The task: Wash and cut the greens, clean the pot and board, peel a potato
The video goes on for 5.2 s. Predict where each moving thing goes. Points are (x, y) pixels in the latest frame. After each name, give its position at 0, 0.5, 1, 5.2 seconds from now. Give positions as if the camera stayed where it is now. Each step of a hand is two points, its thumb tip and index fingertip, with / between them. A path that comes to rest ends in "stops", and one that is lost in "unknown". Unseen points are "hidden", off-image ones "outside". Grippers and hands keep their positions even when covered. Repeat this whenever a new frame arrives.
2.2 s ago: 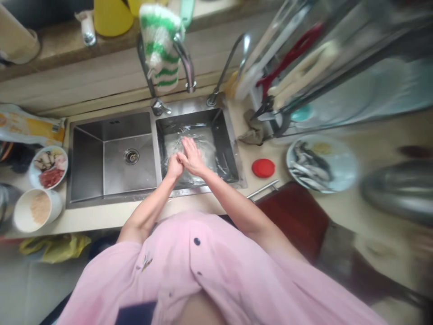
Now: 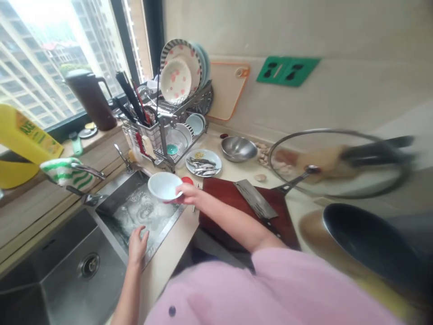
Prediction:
small pale blue-white bowl: (164, 186) (212, 117) (199, 118) (193, 132)
left hand: (147, 231)/(146, 228) (146, 232)/(142, 233) (151, 234)/(145, 238) (148, 223)/(146, 226)
right hand: (175, 195)/(165, 184) (217, 120)/(218, 111) (195, 122)/(192, 119) (158, 221)/(159, 221)

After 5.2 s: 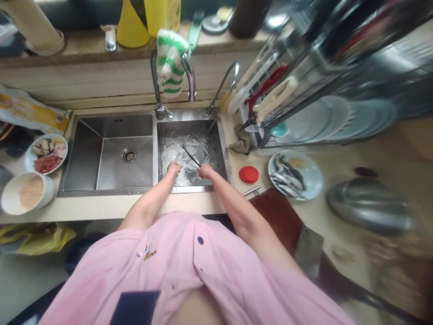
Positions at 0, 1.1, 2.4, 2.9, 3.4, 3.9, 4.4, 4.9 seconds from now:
black chopsticks: (192, 158) (194, 143) (189, 153) hidden outside hidden hidden hidden
white rice paddle: hidden (169, 145) (186, 158) (167, 145) (168, 147) (189, 103) hidden outside
left hand: (186, 162)/(182, 163) (160, 138)/(159, 141) (182, 153)/(182, 155) (161, 142)/(160, 142) (164, 143)/(161, 143) (179, 93)/(170, 95) unknown
right hand: (195, 169)/(197, 170) (201, 158)/(200, 162) (189, 158)/(194, 162) unknown

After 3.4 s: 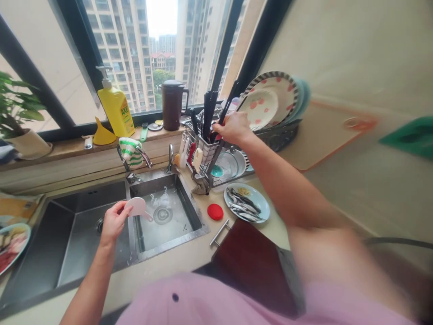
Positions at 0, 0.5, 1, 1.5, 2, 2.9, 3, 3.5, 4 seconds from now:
white rice paddle: (139, 208) (145, 177) (240, 97) (222, 116) (220, 124) hidden hidden hidden hidden
left hand: (134, 205)/(133, 206) (136, 174)/(132, 174) (232, 98)/(229, 101) (219, 117)/(219, 116) (213, 124)/(218, 108) (145, 245)/(147, 235) (143, 249)/(147, 239) (130, 299)/(130, 289) outside
right hand: (211, 129)/(218, 133) (227, 135)/(228, 135) (220, 217)/(215, 220) (224, 223)/(219, 227) (220, 225)/(216, 228) (200, 248)/(193, 248) (198, 250)/(191, 251) (174, 263)/(172, 264) outside

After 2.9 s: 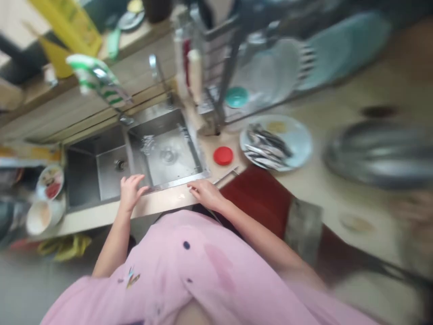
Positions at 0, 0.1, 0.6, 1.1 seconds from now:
left hand: (143, 186)/(144, 178) (141, 189)/(144, 181) (136, 217)/(136, 212) (101, 253)/(104, 248)
right hand: (192, 189)/(186, 189) (191, 191)/(185, 191) (167, 200)/(168, 199) (125, 241)/(116, 232)

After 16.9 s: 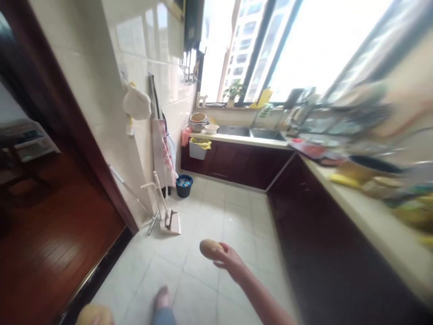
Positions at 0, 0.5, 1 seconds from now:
plump yellow potato: hidden (179, 198) (214, 173)
oblong yellow potato: (212, 249) (256, 223) (285, 206)

